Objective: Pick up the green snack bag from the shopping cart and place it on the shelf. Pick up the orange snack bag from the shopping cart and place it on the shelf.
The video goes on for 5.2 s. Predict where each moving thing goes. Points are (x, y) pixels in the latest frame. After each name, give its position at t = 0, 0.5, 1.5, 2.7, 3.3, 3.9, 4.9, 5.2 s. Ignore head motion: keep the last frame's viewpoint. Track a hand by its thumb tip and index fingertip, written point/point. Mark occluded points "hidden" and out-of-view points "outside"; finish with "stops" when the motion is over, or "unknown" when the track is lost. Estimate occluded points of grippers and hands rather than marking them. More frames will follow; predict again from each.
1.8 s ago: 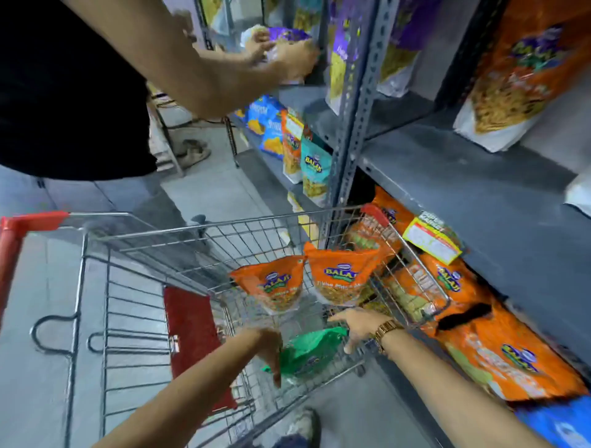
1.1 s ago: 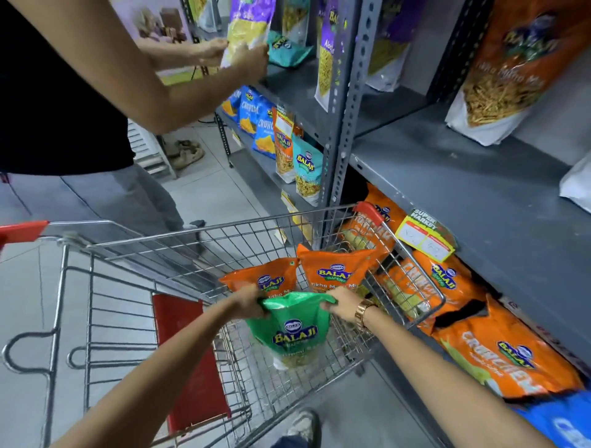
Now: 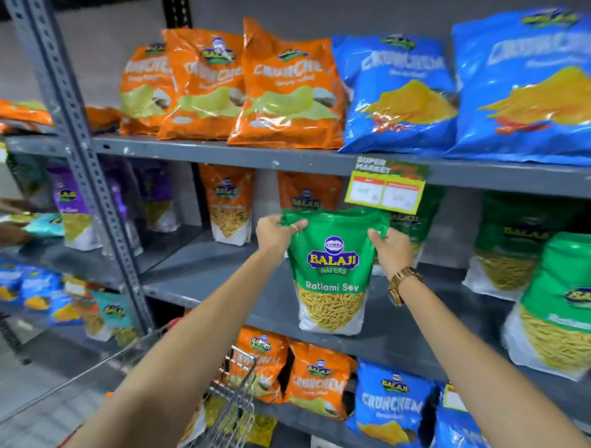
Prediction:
green Ratlami Sev snack bag: (332, 270) (396, 269) (385, 265) stops
orange Tikha Mitha Mix snack bag: (192, 427) (192, 427) (192, 427) (186, 408) (168, 391) (192, 294) (281, 251) (284, 251)
left hand: (307, 225)/(302, 223) (370, 222)/(364, 223) (214, 321)/(210, 321) (148, 426)/(153, 418) (133, 387)/(135, 391) (159, 288)/(157, 288) (243, 220)/(245, 223) (241, 221)/(245, 226)
right hand: (368, 228)/(384, 246) (431, 231)/(432, 242) (278, 302)/(278, 300) (195, 388)/(200, 387) (178, 358)/(184, 365) (211, 274)/(218, 281) (300, 239)/(301, 245) (300, 239)/(304, 244)

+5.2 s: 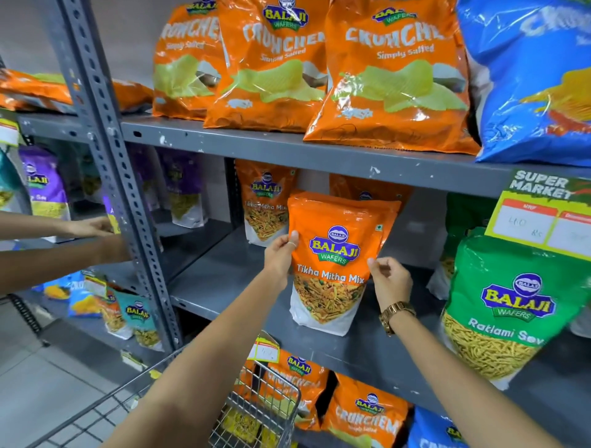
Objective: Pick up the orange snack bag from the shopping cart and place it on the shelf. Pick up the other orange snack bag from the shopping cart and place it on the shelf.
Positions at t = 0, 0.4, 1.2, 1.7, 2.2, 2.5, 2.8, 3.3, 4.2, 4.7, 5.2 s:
orange Tikha Mitha Mix snack bag: hidden hidden outside outside outside outside (131, 423) (199, 287) (209, 238) (212, 239) (229, 242)
left hand: (296, 232)/(299, 237) (227, 272)/(235, 282) outside outside outside outside (73, 439)/(79, 443) (146, 272)/(148, 273) (172, 230)/(174, 233) (184, 267)/(192, 269) (208, 271)/(208, 273)
right hand: (368, 259)/(372, 266) (312, 283)/(320, 284) outside outside outside outside (164, 393)/(169, 390) (230, 268)/(238, 279) (226, 237)/(234, 233) (232, 284)/(236, 278) (246, 293)/(253, 284)

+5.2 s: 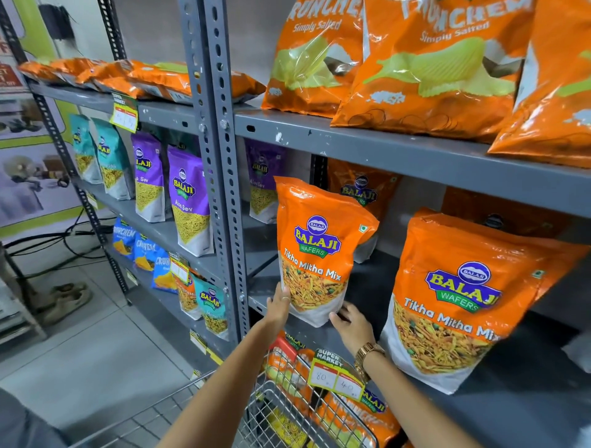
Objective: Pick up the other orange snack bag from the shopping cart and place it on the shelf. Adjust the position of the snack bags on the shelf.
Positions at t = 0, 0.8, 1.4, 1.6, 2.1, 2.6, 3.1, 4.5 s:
green Ratlami Sev snack bag: (582, 349) (582, 349) (582, 349) (582, 349) (582, 349) (582, 349) (582, 349) outside
orange Tikha Mitha Mix snack bag: (457, 300) (457, 300) (448, 301) (457, 303) (464, 312) (469, 316) (482, 323) (482, 323)
left hand: (291, 281)/(288, 280) (343, 305)/(333, 300) (406, 334)/(398, 324) (416, 342)/(409, 330) (419, 355)/(413, 334) (419, 368)/(408, 347) outside/(553, 420) outside
right hand: (331, 313)/(336, 303) (461, 336)/(461, 333) (470, 376)/(468, 372) (467, 385)/(482, 375) (475, 395)/(479, 380) (493, 415)/(499, 393) outside outside

